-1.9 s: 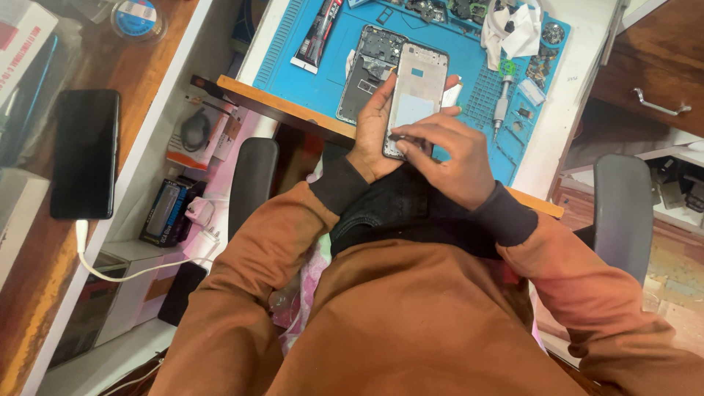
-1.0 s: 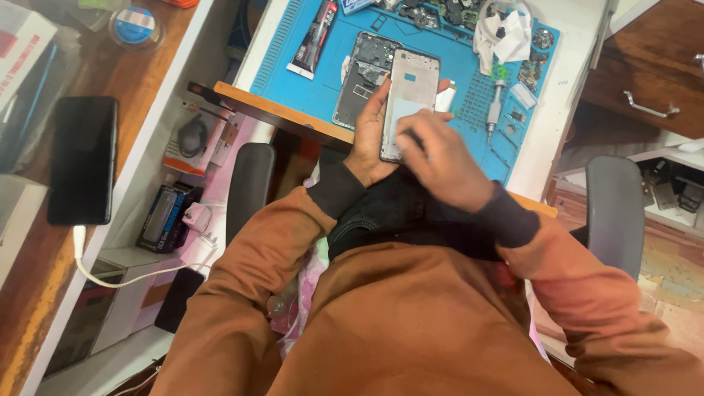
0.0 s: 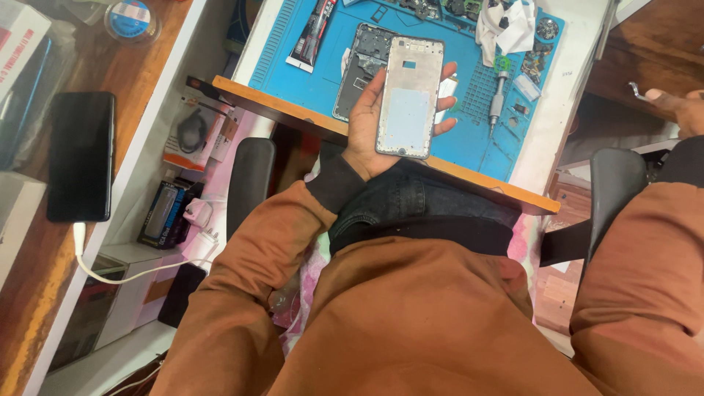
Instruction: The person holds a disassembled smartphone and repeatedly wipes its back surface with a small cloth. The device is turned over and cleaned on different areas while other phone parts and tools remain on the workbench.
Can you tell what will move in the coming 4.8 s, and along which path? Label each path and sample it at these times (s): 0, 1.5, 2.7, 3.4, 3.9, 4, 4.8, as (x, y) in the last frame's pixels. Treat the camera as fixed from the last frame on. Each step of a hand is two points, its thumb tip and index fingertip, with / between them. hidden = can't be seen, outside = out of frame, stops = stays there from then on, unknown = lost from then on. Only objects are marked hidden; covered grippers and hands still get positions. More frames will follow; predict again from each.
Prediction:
right hand: outside/(693, 89) (396, 140)/(398, 124) (392, 145)/(392, 132) (390, 139)/(392, 126) (396, 134)/(394, 119) (395, 138)/(392, 126) (392, 146)/(391, 134)

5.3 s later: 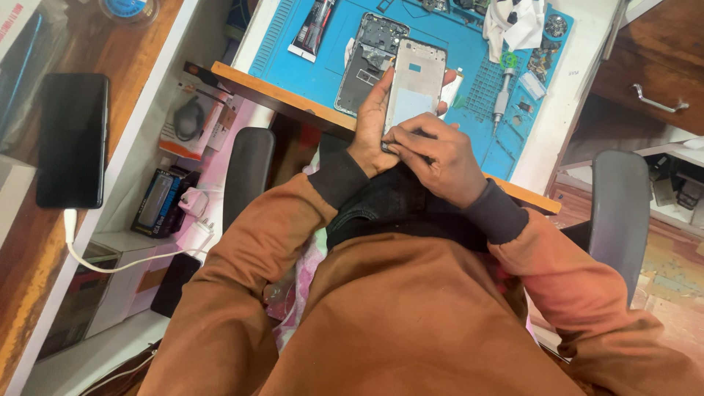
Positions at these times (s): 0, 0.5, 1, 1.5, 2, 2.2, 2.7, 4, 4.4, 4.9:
small dark cleaning pad: (387, 142) (389, 147) (392, 136) (389, 137) (388, 138) (389, 135) (385, 141) (385, 146) (387, 144) (455, 86)
left hand: (389, 69)/(435, 59) (393, 70)/(435, 63) (394, 70)/(438, 62) (391, 68)/(437, 59) (393, 68)/(437, 60) (393, 69)/(435, 61) (391, 68)/(439, 59) (392, 68)/(437, 61) (395, 71)/(438, 64) (403, 74)/(449, 78)
right hand: (394, 147)/(391, 134) (398, 151)/(389, 138) (396, 143)/(395, 130) (393, 145)/(393, 130) (393, 145)/(394, 133) (394, 143)/(395, 130) (393, 147)/(392, 135) (393, 149)/(391, 137) (402, 149)/(388, 142) (457, 93)/(458, 86)

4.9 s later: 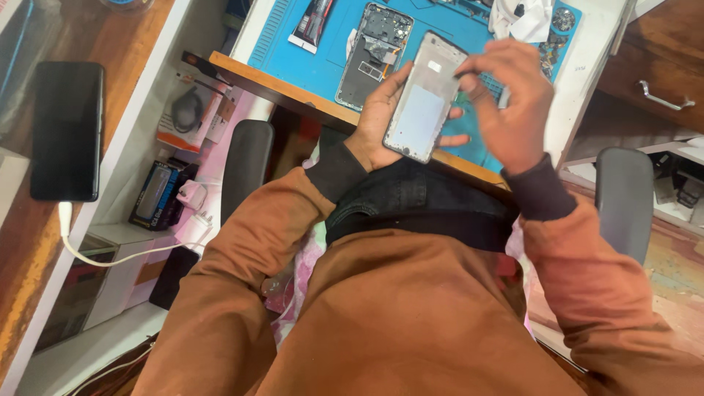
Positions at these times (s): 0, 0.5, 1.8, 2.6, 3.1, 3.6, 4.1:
silver smartphone frame: (426, 97) (441, 82) (460, 120) (461, 121) stops
small dark cleaning pad: (460, 77) (500, 51) (435, 83) (436, 82) (436, 81) (430, 88) (429, 92)
left hand: (406, 64)/(453, 69) (417, 75)/(461, 75) (456, 158)/(460, 74) (455, 156)/(458, 82) (455, 157)/(457, 83) (449, 157)/(443, 76) (449, 159)/(444, 79)
right hand: (462, 84)/(462, 77) (497, 64)/(496, 53) (441, 92)/(445, 77) (441, 92)/(444, 74) (441, 91)/(447, 75) (435, 95)/(437, 79) (433, 98)/(434, 82)

